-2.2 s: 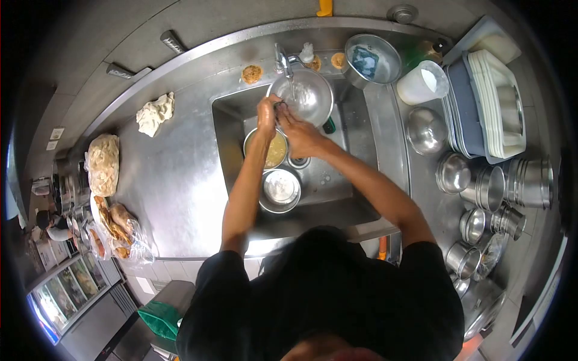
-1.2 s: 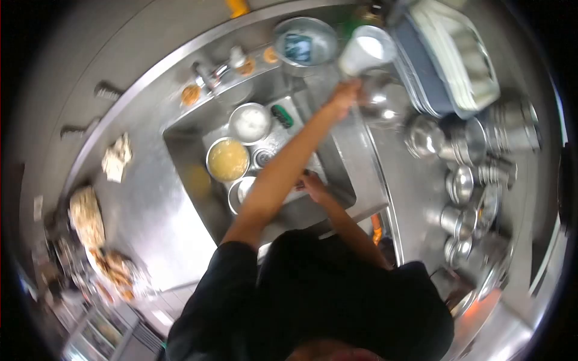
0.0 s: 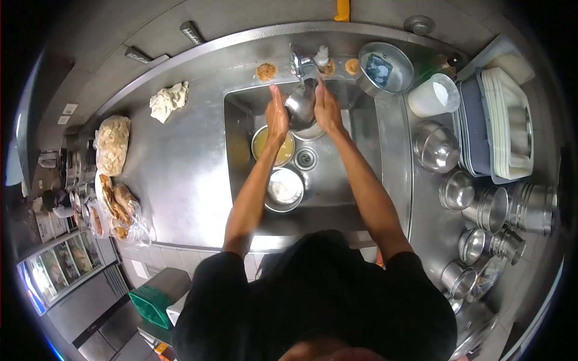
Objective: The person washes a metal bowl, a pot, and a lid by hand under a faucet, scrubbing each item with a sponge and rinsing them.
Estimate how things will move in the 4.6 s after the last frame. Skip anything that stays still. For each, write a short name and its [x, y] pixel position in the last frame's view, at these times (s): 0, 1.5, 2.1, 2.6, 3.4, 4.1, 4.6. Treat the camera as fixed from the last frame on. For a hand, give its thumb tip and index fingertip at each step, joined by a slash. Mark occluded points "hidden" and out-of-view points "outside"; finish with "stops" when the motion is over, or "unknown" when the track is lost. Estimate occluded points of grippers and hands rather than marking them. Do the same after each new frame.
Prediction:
steel mixing bowl: [301, 106] [297, 114] [306, 102] [314, 109] [304, 108] [424, 148] [437, 146]
dark scouring sponge: hidden [328, 132] hidden hidden hidden [337, 192] [351, 187]
left hand: [269, 84]/[290, 98] [268, 88]/[278, 97] [273, 97]/[291, 95] [294, 91]/[297, 83] [286, 83]/[288, 93] [420, 109]/[417, 125] [353, 115]/[347, 108]
right hand: [316, 89]/[317, 79] [305, 121]/[306, 110] [285, 127]/[291, 114] [300, 150]/[298, 129] [309, 120]/[308, 118] [337, 185]/[334, 184] [352, 182]/[350, 177]

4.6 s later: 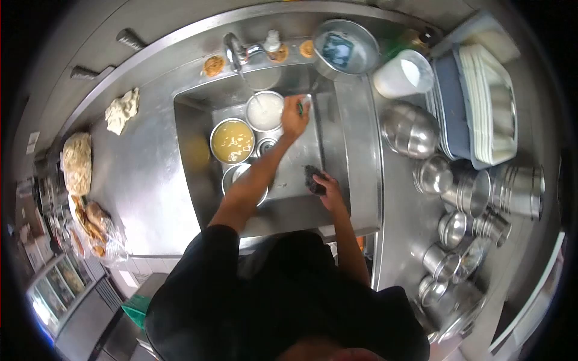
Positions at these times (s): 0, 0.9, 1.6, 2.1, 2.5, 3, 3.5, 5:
steel mixing bowl: [266, 110] [266, 110] [268, 99] [243, 91] [238, 95] [231, 94] [227, 105] [261, 106]
dark scouring sponge: [314, 180] [314, 163] [325, 148] [305, 140] [287, 134] [262, 126] hidden hidden
left hand: [310, 101]/[304, 95] [269, 134]/[266, 130] [262, 92]/[261, 95] [211, 80]/[232, 103] [203, 98]/[225, 89] [189, 90]/[211, 83] [178, 114]/[207, 107] [235, 119]/[241, 111]
right hand: [315, 175]/[313, 169] [321, 158]/[315, 151] [332, 131]/[326, 125] [233, 105]/[227, 93] [255, 107]/[257, 88] [250, 121]/[242, 107] [242, 104]/[250, 85] [241, 157]/[226, 123]

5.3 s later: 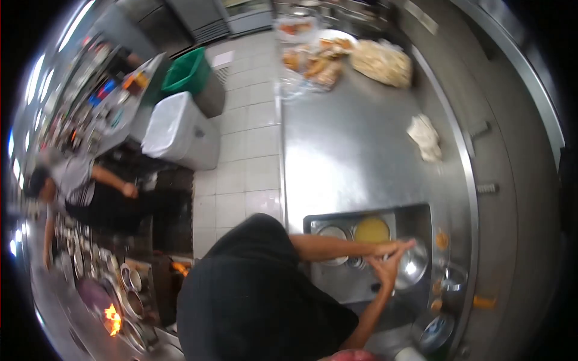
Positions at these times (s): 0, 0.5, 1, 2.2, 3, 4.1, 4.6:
steel mixing bowl: [409, 264] [406, 241] [415, 256] [416, 268] [415, 276] outside outside
dark scouring sponge: hidden hidden hidden [410, 266] [399, 301] outside outside
left hand: [408, 236]/[406, 238] [406, 232]/[413, 222] [409, 254]/[418, 240] [422, 259]/[422, 263] [436, 263]/[430, 253] outside [394, 347]/[398, 346]
right hand: [370, 255]/[400, 240] [372, 249]/[391, 239] [388, 255]/[398, 253] [396, 279]/[430, 266] [430, 297]/[428, 294] outside outside

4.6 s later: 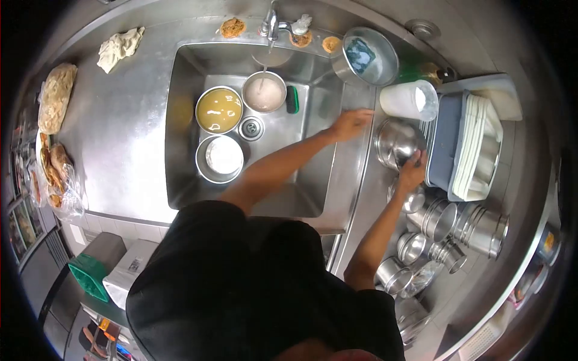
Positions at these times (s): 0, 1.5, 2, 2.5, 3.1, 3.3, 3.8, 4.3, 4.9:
straight-sided steel pot: [220, 159] [276, 71] [262, 91] [253, 93] [256, 82] [259, 92] [263, 99] [254, 75] [268, 88]
dark scouring sponge: [418, 161] hidden hidden hidden hidden hidden hidden [235, 103] [233, 117]
left hand: [368, 119]/[370, 112] [249, 44]/[257, 61] [244, 56]/[238, 70] [230, 89]/[256, 89] [227, 71]/[248, 70] [228, 75]/[249, 75] [221, 63]/[232, 73] [211, 73]/[239, 76] [224, 95]/[224, 68]
right hand: [417, 149]/[426, 148] [232, 80]/[272, 43] [316, 55]/[287, 53] [239, 112]/[250, 93] [277, 92]/[290, 74] [288, 65]/[295, 56] [297, 70]/[285, 76] [237, 117]/[232, 99] [242, 121]/[239, 115]

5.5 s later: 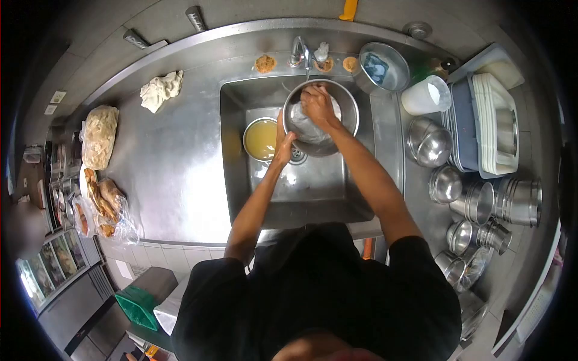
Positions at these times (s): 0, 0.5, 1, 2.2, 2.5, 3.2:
straight-sided steel pot: [320, 116] [295, 103] [297, 111] [314, 114] [302, 114] [317, 125]
dark scouring sponge: hidden hidden [308, 131] hidden hidden [332, 162]
left hand: [293, 133]/[285, 113] [274, 114]/[261, 88] [279, 108]/[261, 88] [280, 123]/[269, 111] [288, 100]/[270, 82] [329, 94]/[318, 99]
right hand: [305, 97]/[303, 97] [315, 135]/[302, 119] [315, 133]/[307, 129] [283, 138]/[281, 133] [313, 143]/[311, 135] [335, 157]/[337, 153]

